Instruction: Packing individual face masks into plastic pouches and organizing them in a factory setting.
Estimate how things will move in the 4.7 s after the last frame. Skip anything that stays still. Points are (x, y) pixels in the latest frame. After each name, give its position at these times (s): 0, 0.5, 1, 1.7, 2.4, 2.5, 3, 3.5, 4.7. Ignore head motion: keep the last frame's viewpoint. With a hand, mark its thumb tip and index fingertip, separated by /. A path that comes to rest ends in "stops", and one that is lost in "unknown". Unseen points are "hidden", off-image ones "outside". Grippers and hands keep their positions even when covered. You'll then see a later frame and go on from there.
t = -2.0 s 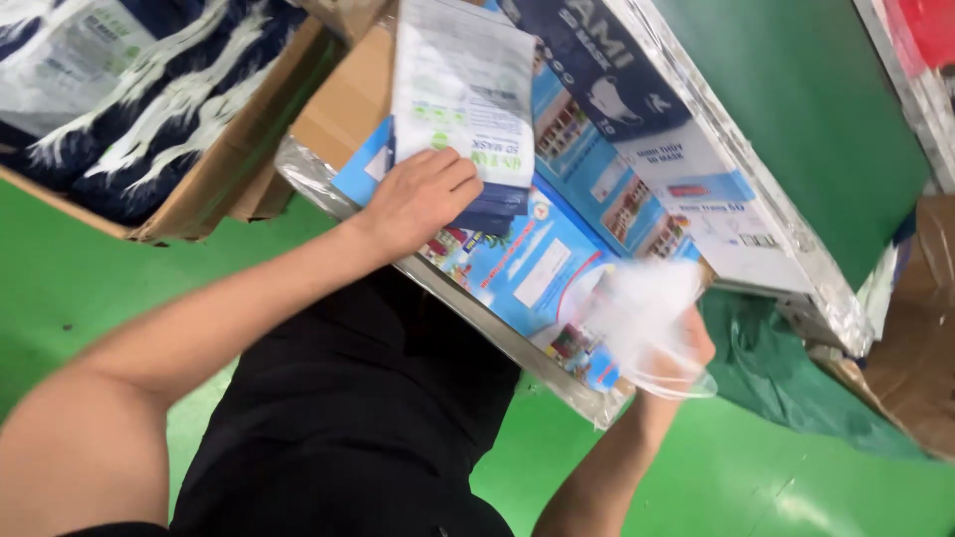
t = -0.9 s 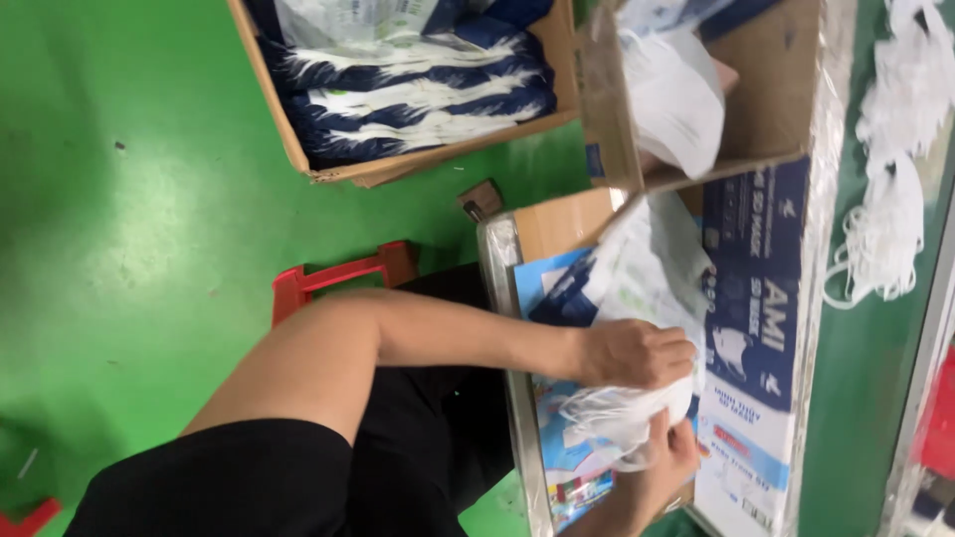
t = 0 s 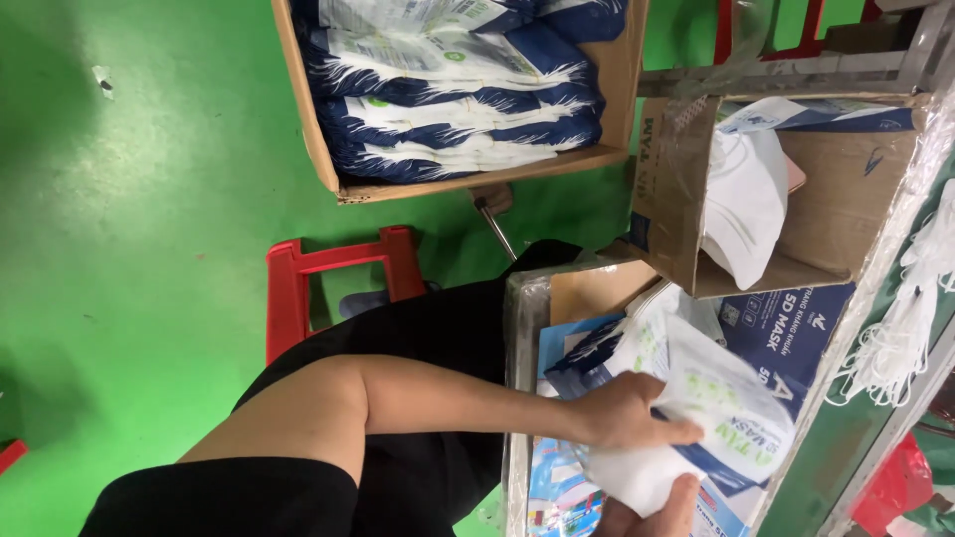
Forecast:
stack of white masks: (642, 474) (668, 456) (680, 457) hidden hidden hidden hidden hidden hidden
white and navy mask pouch: (719, 406) (736, 390) (796, 400) (793, 410) (698, 519) (690, 515) outside outside outside
stack of white masks: (888, 351) (888, 351) (888, 351) (888, 351) (888, 351) (888, 351) (888, 351) (829, 301) outside
left hand: (690, 424)/(646, 415) (706, 411)/(701, 392) (731, 437)/(727, 409) (714, 429)/(713, 412) outside/(767, 527) (770, 526)/(749, 506) (756, 473)/(778, 457) (785, 478)/(832, 466) (657, 396)/(687, 401)
right hand: (692, 478)/(681, 439) (674, 466)/(689, 447) (695, 460)/(716, 435) (718, 491)/(712, 457) outside outside outside (813, 307)/(834, 325) outside/(704, 524)

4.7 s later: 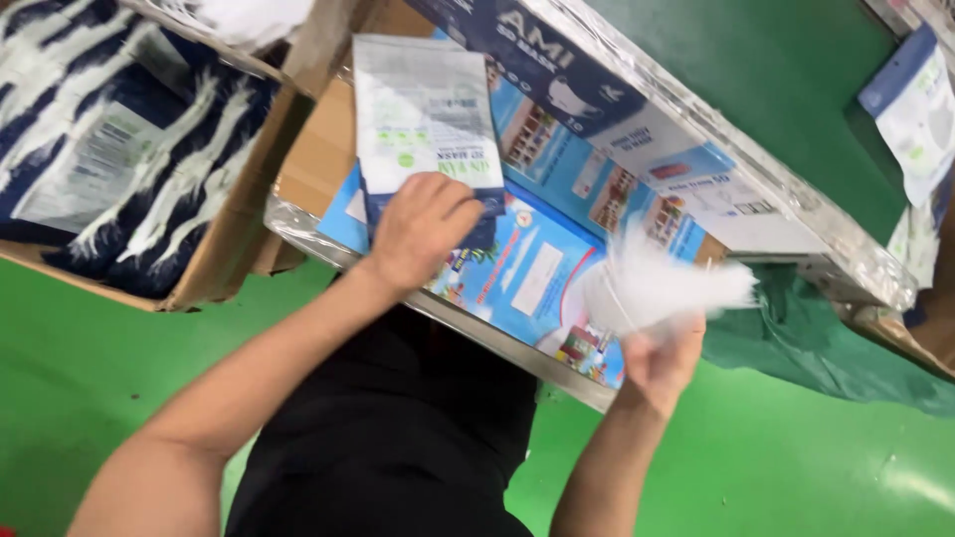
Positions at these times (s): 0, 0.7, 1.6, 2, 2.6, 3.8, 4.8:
stack of white masks: (660, 286) (460, 235) (505, 262) hidden hidden hidden hidden
white and navy mask pouch: (427, 122) (399, 118) (526, 156) (597, 137) (618, 263) (825, 184) (825, 184)
stack of white masks: outside outside outside outside outside outside (598, 253)
left hand: (466, 225)/(479, 204) (437, 203)/(440, 193) (487, 202)/(490, 183) (506, 218)/(521, 201) (483, 275)/(471, 220) (402, 187)/(335, 107) (576, 267)/(612, 191)
right hand: (685, 291)/(677, 261) (493, 205)/(489, 187) (546, 251)/(546, 253) (533, 237)/(534, 229) (579, 250)/(584, 249) outside (575, 278)/(640, 213)

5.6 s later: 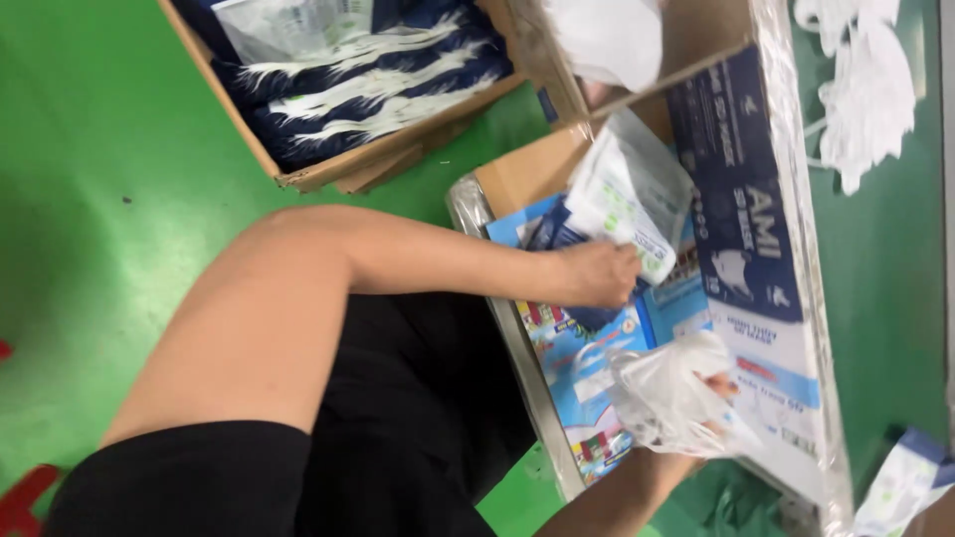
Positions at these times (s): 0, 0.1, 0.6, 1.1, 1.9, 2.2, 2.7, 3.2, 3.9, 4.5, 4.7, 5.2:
stack of white masks: (675, 391) (630, 352) (619, 362) (622, 361) hidden hidden hidden hidden hidden hidden hidden hidden
white and navy mask pouch: (627, 201) (625, 211) (646, 270) (661, 279) (724, 245) (760, 379) (691, 420) (934, 434) (902, 373) stops
stack of white masks: (865, 104) (865, 104) (865, 104) (865, 104) (865, 104) (865, 104) (865, 104) (865, 104) (924, 209) (666, 412) (691, 407) (712, 417)
left hand: (611, 288)/(606, 277) (621, 290)/(615, 279) (667, 311)/(674, 297) (639, 314)/(650, 295) (662, 307)/(664, 296) (657, 338)/(663, 249) (707, 375)/(700, 366) (680, 324)/(699, 288) (793, 352)/(903, 266) (649, 409)/(710, 367) (666, 380)/(688, 368) (656, 396)/(685, 379)
right hand: (699, 377)/(704, 359) (680, 348)/(686, 331) (661, 346)/(673, 355) (670, 335)/(678, 313) (681, 364)/(681, 325) (753, 406)/(750, 370) (743, 442)/(758, 415) (934, 448)/outside (855, 242)/(872, 237) (649, 390)/(677, 374) (658, 405)/(728, 403) (662, 418)/(712, 424)

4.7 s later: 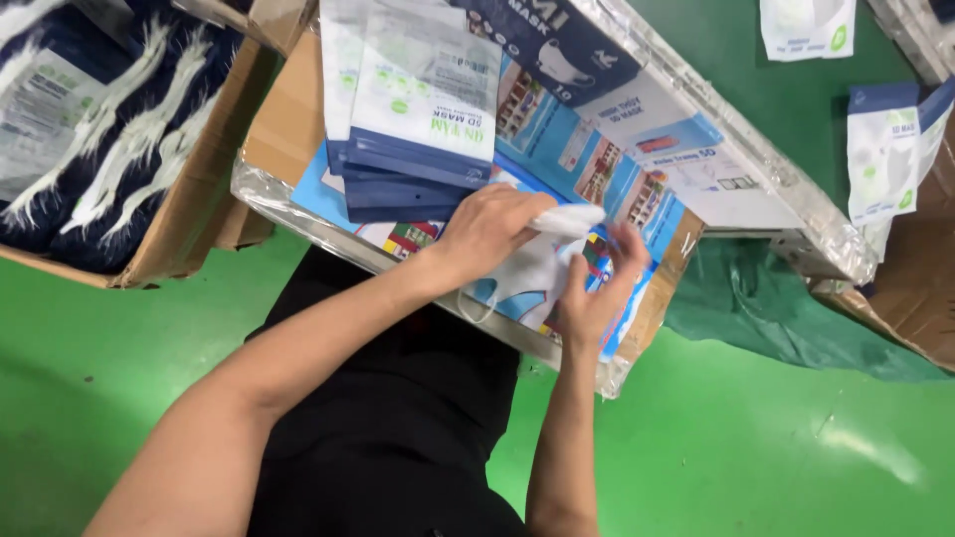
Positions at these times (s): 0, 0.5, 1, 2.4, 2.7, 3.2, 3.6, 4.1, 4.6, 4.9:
stack of white masks: (545, 246) (573, 242) (566, 268) (423, 212) (431, 243) (374, 198) hidden hidden hidden hidden
white and navy mask pouch: (425, 92) (425, 92) (425, 92) (399, 104) (524, 93) (447, 51) (569, 98) (582, 113) (561, 216) (613, 209)
left hand: (545, 229)/(551, 205) (546, 248)/(560, 217) (557, 255)/(594, 203) (450, 168)/(443, 164) (446, 198)/(441, 190) (410, 155)/(425, 135) (450, 194)/(472, 163) (440, 210)/(451, 175) (438, 189)/(431, 169) (438, 202)/(447, 197)
right hand: (561, 254)/(617, 212) (575, 262)/(622, 241) (562, 284)/(589, 245) (515, 183)/(509, 165) (527, 179)/(540, 168) (509, 196)/(494, 159) (556, 198)/(563, 159) (525, 184)/(537, 150) (558, 196)/(560, 171) (661, 204)/(661, 207)

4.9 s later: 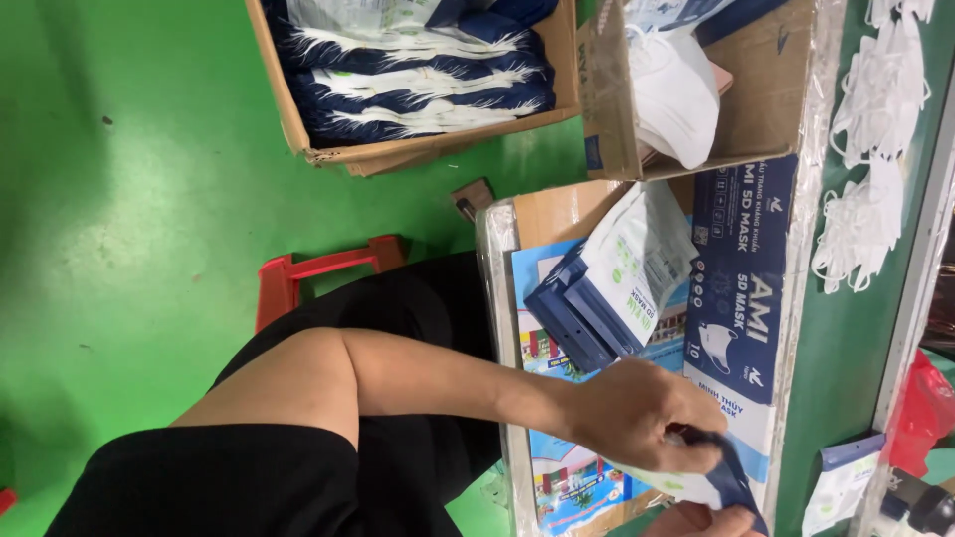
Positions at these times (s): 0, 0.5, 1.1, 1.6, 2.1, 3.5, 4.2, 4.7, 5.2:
white and navy mask pouch: (701, 474) (693, 505) (850, 528) stops
stack of white masks: (859, 227) (859, 227) (859, 227) outside outside (721, 490) (651, 487) (641, 438) (650, 454)
white and navy mask pouch: (630, 272) (630, 272) (630, 272) (630, 272) (630, 272) (630, 272) (704, 386) (678, 356) (707, 420)
left hand: (710, 463)/(702, 450) (712, 496)/(714, 486) (689, 450)/(717, 421) (761, 478)/(827, 463) (651, 440)/(699, 431) (609, 345)/(621, 342) (681, 475)/(699, 481) (671, 402)/(662, 385) (699, 464)/(737, 420)
right hand: (736, 501)/(721, 492) (692, 499)/(706, 488) (903, 230)/(910, 262) (861, 383)/(887, 373) (666, 451)/(727, 465) (681, 452)/(686, 443) (660, 422)/(678, 425) (632, 426)/(638, 405) (639, 454)/(643, 459)

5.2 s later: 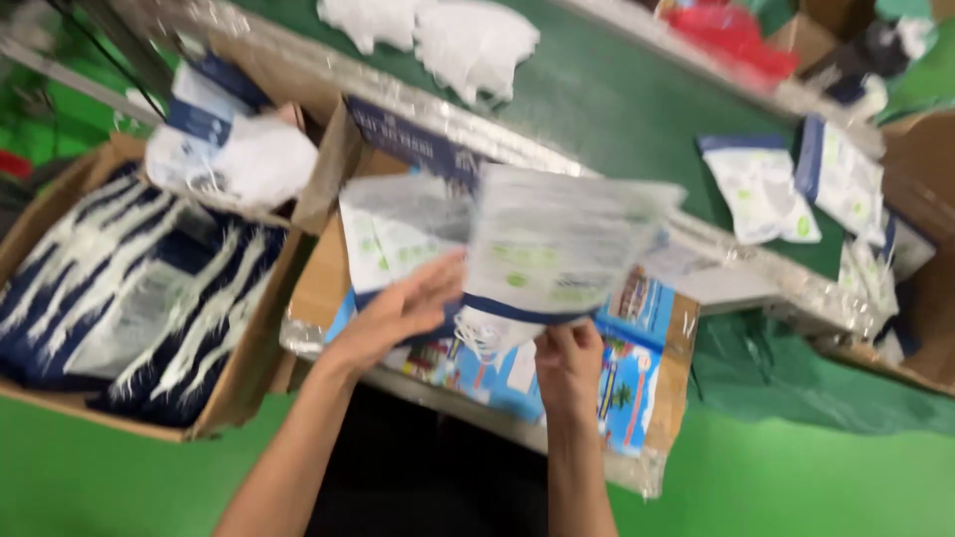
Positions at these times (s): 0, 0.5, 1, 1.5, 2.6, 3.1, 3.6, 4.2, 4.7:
white and navy mask pouch: (564, 246) (482, 252) (540, 283) (529, 327) (772, 257) stops
stack of white masks: (475, 45) (475, 45) (475, 45) hidden (501, 114) (563, 317) (554, 344) (472, 360) (465, 349)
white and navy mask pouch: (410, 239) (410, 239) (410, 239) (410, 239) (410, 239) (410, 239) (410, 239) (417, 265) (451, 280)
left hand: (445, 314)/(463, 255) (479, 287)/(488, 276) (475, 320)/(421, 254) (483, 304)/(475, 306) (418, 277)/(391, 225) (545, 319)/(565, 291) (540, 347)/(558, 283) (433, 324)/(436, 316) (459, 313)/(456, 302)
right hand: (552, 322)/(557, 322) (517, 318)/(519, 308) (571, 315)/(578, 302) (574, 328)/(576, 319) (509, 123)/(541, 99) (608, 337)/(668, 282) (551, 363)/(565, 316) (509, 330)/(501, 316) (486, 325)/(497, 318)

